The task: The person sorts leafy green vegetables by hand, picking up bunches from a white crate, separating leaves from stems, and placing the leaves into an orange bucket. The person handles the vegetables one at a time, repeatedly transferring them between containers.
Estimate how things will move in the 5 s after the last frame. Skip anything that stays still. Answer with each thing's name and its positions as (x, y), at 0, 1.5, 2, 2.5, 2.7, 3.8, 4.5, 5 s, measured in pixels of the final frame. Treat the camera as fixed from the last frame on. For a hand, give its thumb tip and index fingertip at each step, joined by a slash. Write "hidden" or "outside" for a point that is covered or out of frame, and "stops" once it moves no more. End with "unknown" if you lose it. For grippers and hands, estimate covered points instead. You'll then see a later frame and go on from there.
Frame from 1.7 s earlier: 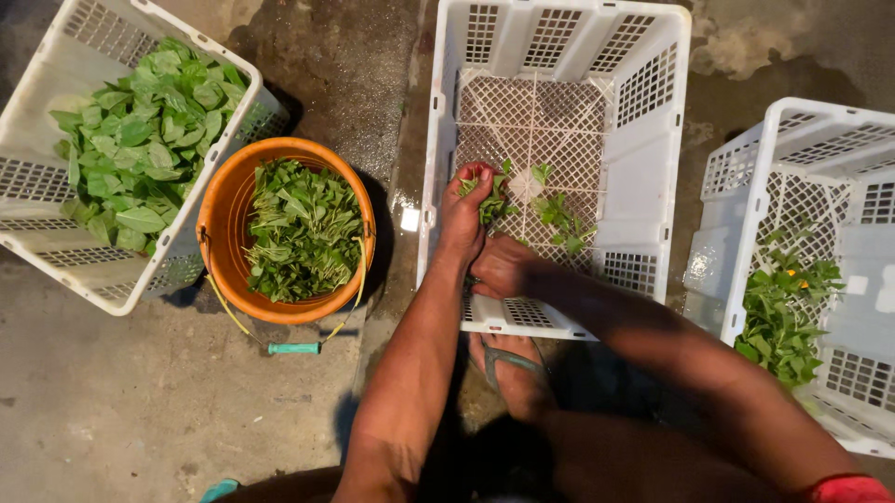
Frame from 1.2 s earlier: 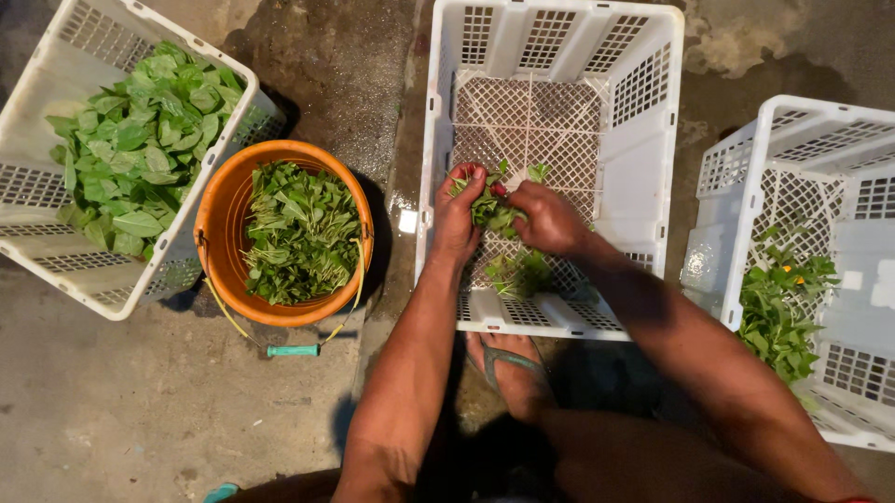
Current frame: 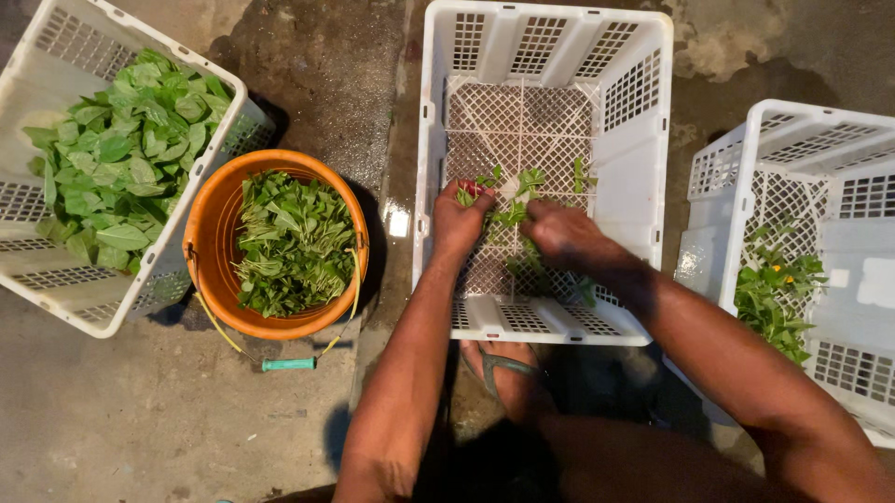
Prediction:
loose clump of leafy sprigs: (531, 247) (539, 235) (539, 235) (539, 235) (539, 235) (539, 235) (547, 226) (537, 237)
left hand: (491, 194)/(482, 194) (497, 188)/(488, 188) (499, 187)/(500, 178) (504, 190)/(508, 184) (504, 192)/(506, 185) (485, 185)/(485, 181) (491, 203)/(480, 196) (501, 197)/(494, 196)
right hand: (539, 245)/(529, 236) (574, 193)/(576, 186) (543, 191)/(540, 184) (525, 209)/(527, 202) (522, 214)/(525, 206) (502, 200)/(503, 196) (542, 206)/(536, 170) (539, 187)/(538, 184)

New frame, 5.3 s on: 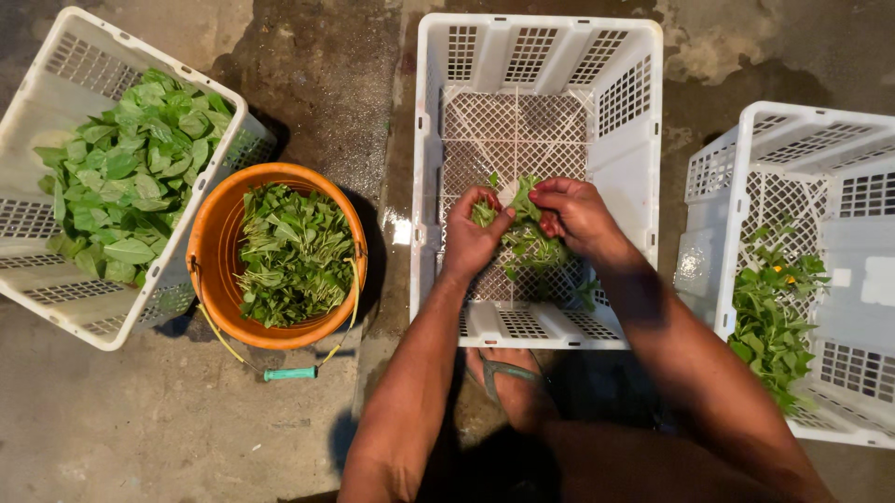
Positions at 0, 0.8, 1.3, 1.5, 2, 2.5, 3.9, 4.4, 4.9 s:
left hand: (512, 210)/(501, 204) (510, 202)/(505, 194) (477, 193)/(475, 193) (489, 198)/(483, 200) (508, 203)/(506, 197) (483, 194)/(485, 191) (496, 204)/(488, 197) (498, 201)/(500, 199) (494, 196)/(494, 193)
right hand: (534, 194)/(533, 193) (514, 210)/(517, 197) (534, 187)/(526, 164) (529, 204)/(521, 187) (525, 207)/(522, 202) (543, 233)/(528, 216) (521, 224)/(526, 213) (539, 217)/(530, 208) (525, 252)/(534, 235)

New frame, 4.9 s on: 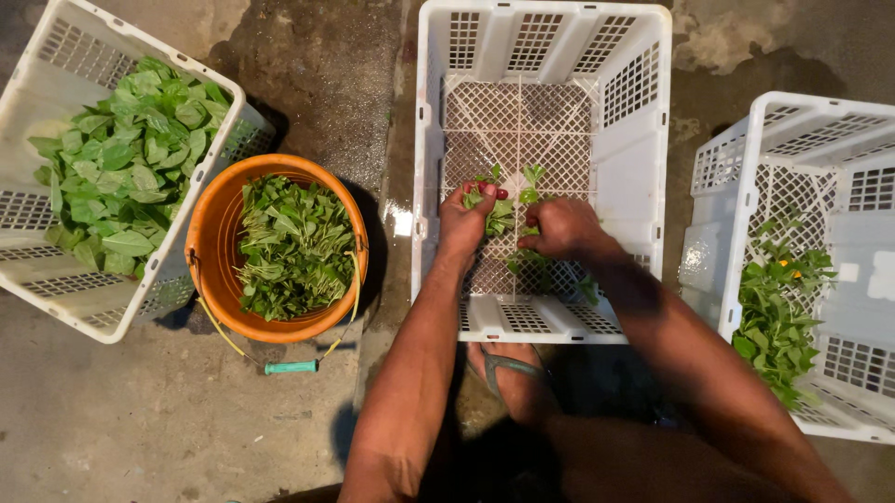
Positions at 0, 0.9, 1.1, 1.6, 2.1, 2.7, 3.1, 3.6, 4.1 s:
single small green leaf: (533, 173) (533, 173) (533, 173) (533, 173) (533, 173) (538, 176) (542, 130) stops
left hand: (495, 188)/(495, 186) (492, 184)/(502, 184) (492, 183)/(501, 183) (516, 197)/(511, 183) (492, 187)/(488, 181) (496, 194)/(488, 182) (507, 194)/(500, 184) (494, 186)/(494, 181) (495, 188)/(495, 185)
right hand: (525, 245)/(534, 229) (539, 191)/(526, 189) (531, 186)/(525, 184) (540, 178)/(542, 188) (567, 176)/(559, 162) (536, 183)/(536, 175) (529, 196)/(532, 160) (559, 208)/(539, 171) (573, 223)/(545, 188)

